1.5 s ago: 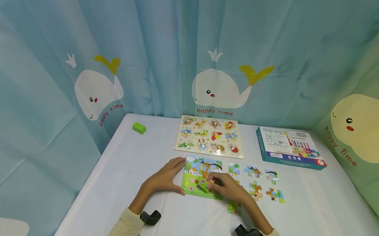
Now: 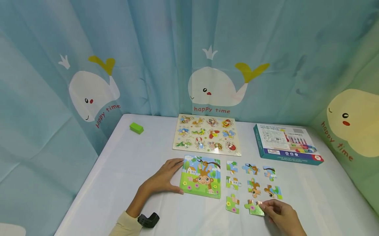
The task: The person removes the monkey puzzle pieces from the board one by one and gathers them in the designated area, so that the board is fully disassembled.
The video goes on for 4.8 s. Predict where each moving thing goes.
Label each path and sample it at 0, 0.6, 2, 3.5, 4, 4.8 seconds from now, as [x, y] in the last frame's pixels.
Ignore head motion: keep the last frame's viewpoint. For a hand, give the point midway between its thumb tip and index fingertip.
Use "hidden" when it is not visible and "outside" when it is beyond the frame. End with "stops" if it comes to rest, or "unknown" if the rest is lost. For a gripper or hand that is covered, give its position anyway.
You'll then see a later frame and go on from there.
green corner jigsaw piece with monkey arm: [213, 188] [213, 188] [213, 188] [213, 186] [213, 185] [247, 189]
right hand: [268, 207] [269, 208] [223, 180] [216, 185] [217, 182] [252, 181]

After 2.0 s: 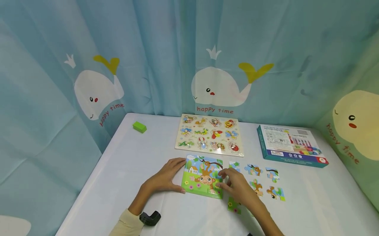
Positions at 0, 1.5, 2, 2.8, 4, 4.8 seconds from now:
green corner jigsaw piece with monkey arm: [216, 189] [215, 186] [215, 185] [249, 190] [285, 219] [284, 218]
right hand: [225, 181] [218, 185] [219, 182] [255, 182] [288, 212] [288, 211]

